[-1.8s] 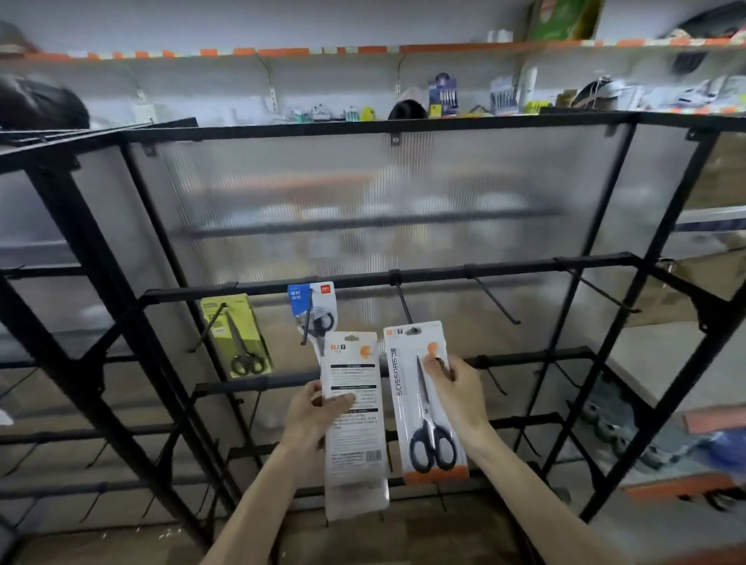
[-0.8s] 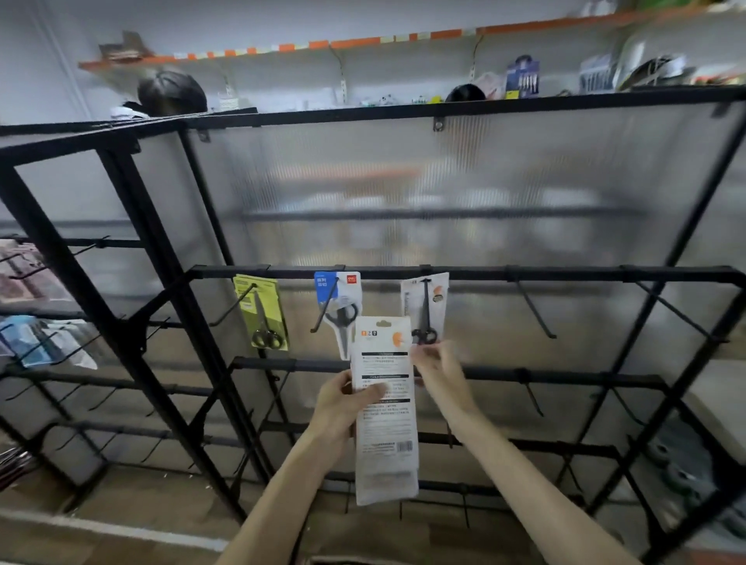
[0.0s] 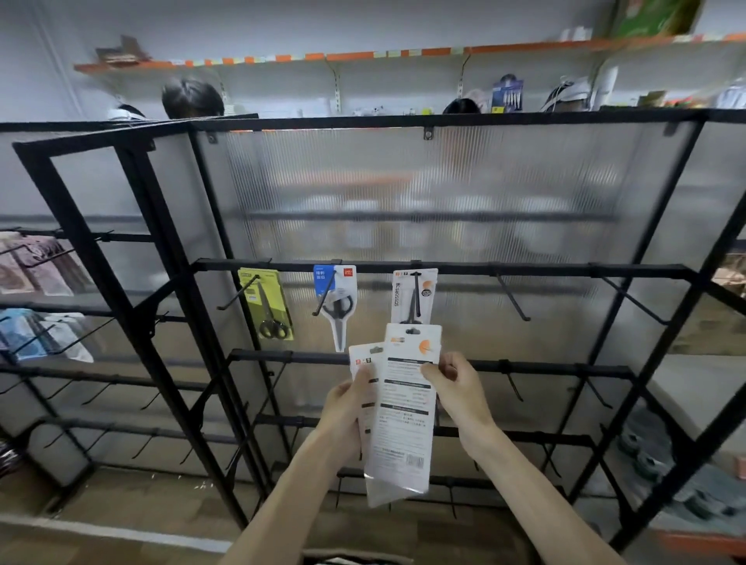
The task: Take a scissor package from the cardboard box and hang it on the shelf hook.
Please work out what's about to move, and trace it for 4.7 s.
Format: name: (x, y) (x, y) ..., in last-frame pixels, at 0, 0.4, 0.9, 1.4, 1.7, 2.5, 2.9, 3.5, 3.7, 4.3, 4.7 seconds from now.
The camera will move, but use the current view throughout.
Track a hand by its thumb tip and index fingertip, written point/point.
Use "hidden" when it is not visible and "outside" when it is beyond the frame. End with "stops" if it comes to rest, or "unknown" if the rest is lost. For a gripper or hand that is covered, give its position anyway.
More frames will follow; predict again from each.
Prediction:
white and orange scissor package: (404, 408) (411, 409) (429, 391) (421, 370) (423, 364) (424, 380) (427, 386) (420, 318) (416, 314) (412, 293) (412, 293)
white and orange scissor package: (366, 419) (385, 425) (370, 417) (363, 397) (363, 395) (372, 408) (369, 406) (368, 373) (367, 376) (401, 397) (422, 409)
left hand: (374, 366)/(387, 383) (404, 380)/(408, 377) (372, 373)/(372, 373) (358, 352)/(361, 349) (360, 350)/(362, 348) (375, 360)/(376, 359) (372, 359)/(372, 358) (366, 329)/(366, 325) (365, 329)/(366, 328) (414, 353)/(401, 339) (350, 387)/(348, 350)
right hand: (423, 362)/(425, 360) (415, 364)/(406, 367) (429, 353)/(423, 348) (424, 338)/(420, 342) (423, 337)/(420, 338) (424, 335)/(417, 335) (425, 339)/(418, 340) (425, 294)/(423, 308) (427, 297)/(429, 311) (387, 370)/(394, 346) (423, 374)/(423, 378)

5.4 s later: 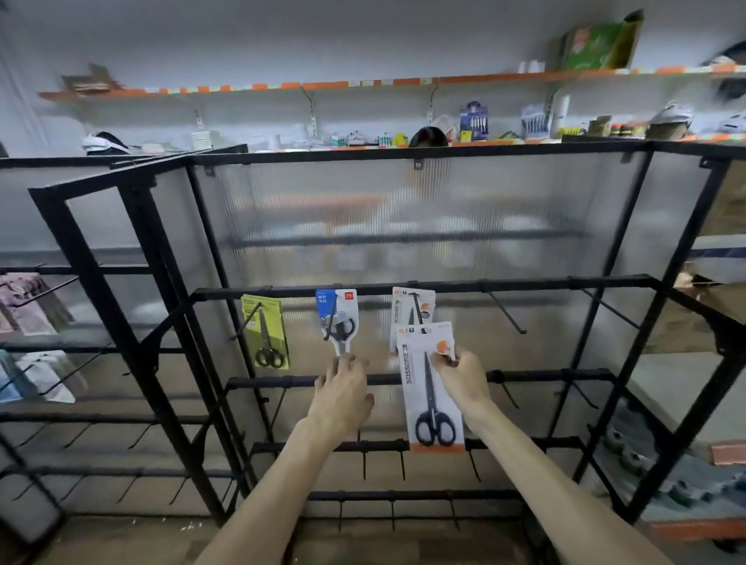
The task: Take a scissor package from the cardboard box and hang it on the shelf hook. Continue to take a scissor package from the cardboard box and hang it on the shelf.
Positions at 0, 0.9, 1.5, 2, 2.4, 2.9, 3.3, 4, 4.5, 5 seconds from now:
white and orange scissor package: (430, 388) (419, 364) (416, 324) stops
left hand: (367, 394)/(365, 355) (381, 357)/(379, 328) (349, 388)/(351, 356) (319, 431)/(330, 398) (344, 459)/(349, 417) (339, 558)/(345, 516) outside outside outside outside
right hand: (432, 354)/(429, 357) (428, 325)/(429, 336) (405, 364)/(410, 358) (377, 412)/(381, 394) (388, 440)/(390, 418) (383, 528)/(383, 518) outside outside outside outside

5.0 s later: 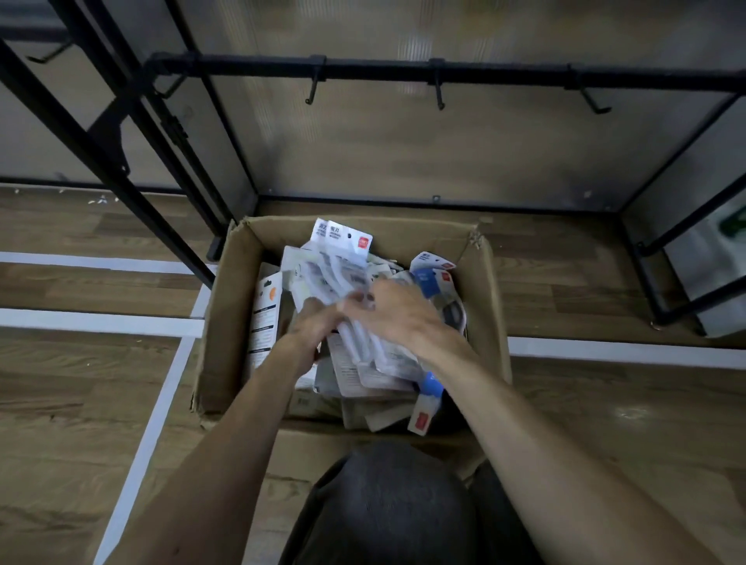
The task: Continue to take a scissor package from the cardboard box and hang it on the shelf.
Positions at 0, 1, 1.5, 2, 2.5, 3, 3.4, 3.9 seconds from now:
blue and white scissor package: (347, 270) (348, 276) (352, 249) (333, 273) (328, 252) (325, 237) (321, 205) hidden
blue and white scissor package: hidden (402, 293) (388, 270) (377, 263) (377, 253) (367, 214) (386, 189) hidden
blue and white scissor package: hidden (319, 273) (327, 237) (292, 262) (318, 190) (316, 178) (320, 122) hidden
bunch of white scissor packages: (390, 359) (390, 359) (429, 341) (404, 350) (392, 322) (367, 282) (365, 179) hidden
left hand: (371, 287)/(349, 304) (397, 300)/(358, 308) (390, 285)/(369, 293) (386, 317)/(367, 300) (364, 304)/(354, 280) (370, 259)/(359, 251) (364, 250)/(350, 215) unknown
right hand: (339, 298)/(366, 305) (395, 296)/(404, 286) (391, 317)/(380, 307) (383, 317)/(370, 290) (375, 296)/(398, 280) (362, 253)/(384, 233) (359, 222)/(385, 212) unknown

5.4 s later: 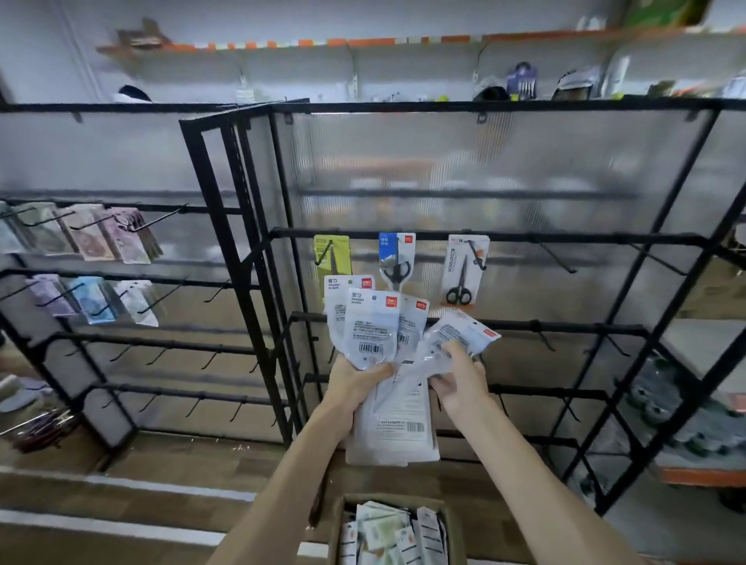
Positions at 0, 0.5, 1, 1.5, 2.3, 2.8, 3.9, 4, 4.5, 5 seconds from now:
blue and white scissor package: (449, 344) (452, 330) (413, 305) (395, 294) (400, 292) (397, 300) (396, 260) stops
blue and white scissor package: (372, 335) (376, 307) (352, 293) (350, 294) (355, 286) (353, 287) (342, 305) (348, 311) (381, 320) (517, 378)
blue and white scissor package: (410, 324) (411, 307) (384, 297) (375, 306) (380, 289) hidden (377, 298) (383, 306) (418, 311) hidden
blue and white scissor package: (339, 309) (355, 286) (332, 275) (332, 279) (335, 271) (334, 273) (319, 289) (326, 293) (351, 298) (454, 357)
bunch of white scissor packages: (396, 417) (389, 373) (365, 358) (364, 355) (366, 348) (369, 348) (364, 370) (369, 378) (405, 393) (534, 474)
left hand: (398, 370)/(388, 349) (397, 342)/(388, 324) (371, 326)/(363, 311) (367, 327)/(363, 311) (371, 318)/(363, 304) (370, 320)/(363, 307) (365, 334)/(356, 321) (370, 341)/(362, 326) (406, 350)/(395, 334) (519, 413)/(502, 400)
right hand: (435, 346)/(440, 341) (461, 278)/(437, 289) (423, 281)/(420, 278) (399, 265)/(399, 266) (405, 277)/(404, 278) (402, 269)/(399, 273) (366, 314)/(380, 311) (354, 319)/(378, 315) (400, 336)/(407, 334) (517, 373)/(526, 372)

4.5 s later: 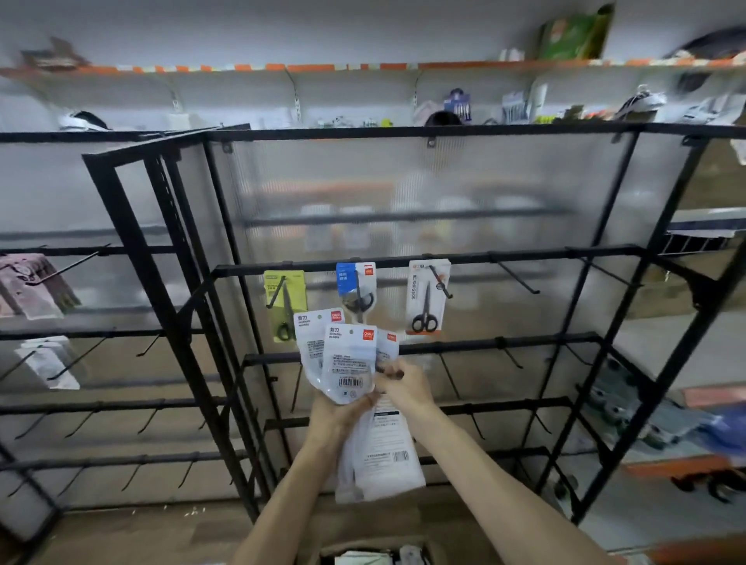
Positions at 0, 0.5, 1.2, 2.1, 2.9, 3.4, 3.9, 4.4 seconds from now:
blue and white scissor package: (349, 367) (499, 417) (441, 397) (376, 393) (362, 341) (362, 329) (355, 294) (355, 285)
blue and white scissor package: (387, 351) hidden hidden hidden (317, 382) (334, 358) (341, 352) (353, 358)
blue and white scissor package: (311, 344) (432, 401) (369, 382) (327, 356) (276, 364) (299, 345) (305, 341) (313, 344)
bunch of white scissor packages: (382, 447) (532, 526) (474, 484) (356, 482) (338, 449) (349, 420) (349, 420) (360, 427)
left hand: (379, 398)/(364, 379) (508, 458)/(487, 442) (440, 400)/(420, 407) (371, 402)/(358, 379) (314, 395)/(305, 385) (331, 371)/(324, 362) (335, 370)/(325, 356) (346, 374)/(339, 357)
right hand: (370, 380)/(378, 377) (498, 408)/(506, 407) (436, 378)/(431, 372) (360, 360)/(370, 364) (371, 309)/(371, 309) (369, 301)/(370, 305) (363, 276)/(371, 290) (348, 357)/(353, 358)

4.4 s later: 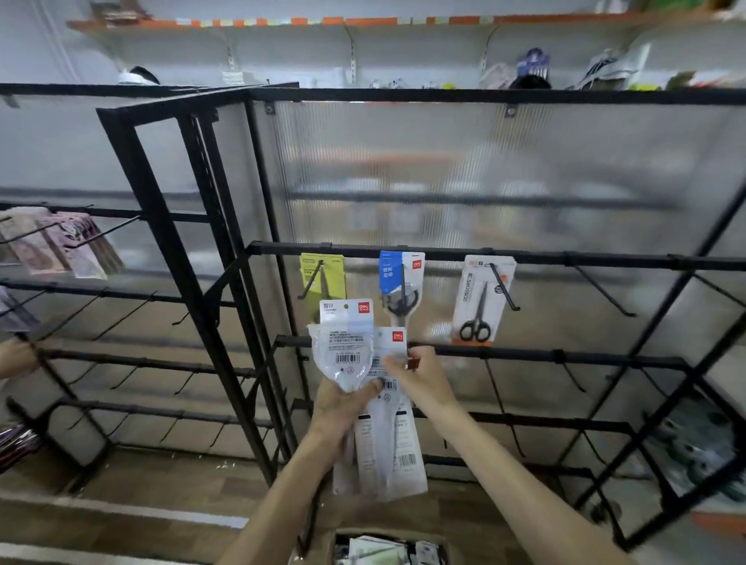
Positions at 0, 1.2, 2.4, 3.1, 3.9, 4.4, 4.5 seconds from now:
blue and white scissor package: (390, 373) (428, 373) (407, 352) (399, 320) (399, 290) stops
blue and white scissor package: (346, 345) (339, 367) (311, 359) (320, 338) (348, 345) (371, 367) (389, 360)
bunch of white scissor packages: (390, 448) (378, 476) (349, 447) (359, 405) (376, 434) (359, 484) (357, 487)
left hand: (380, 385)/(373, 363) (371, 418)/(362, 398) (341, 401)/(331, 379) (348, 370)/(340, 359) (374, 385)/(364, 367) (367, 436)/(353, 407) (364, 443)/(354, 414)
right hand: (383, 365)/(389, 367) (442, 332)/(432, 322) (420, 315)/(425, 316) (416, 289)/(422, 294) (354, 334)/(373, 333) (411, 335)/(402, 345) (434, 327)/(425, 334)

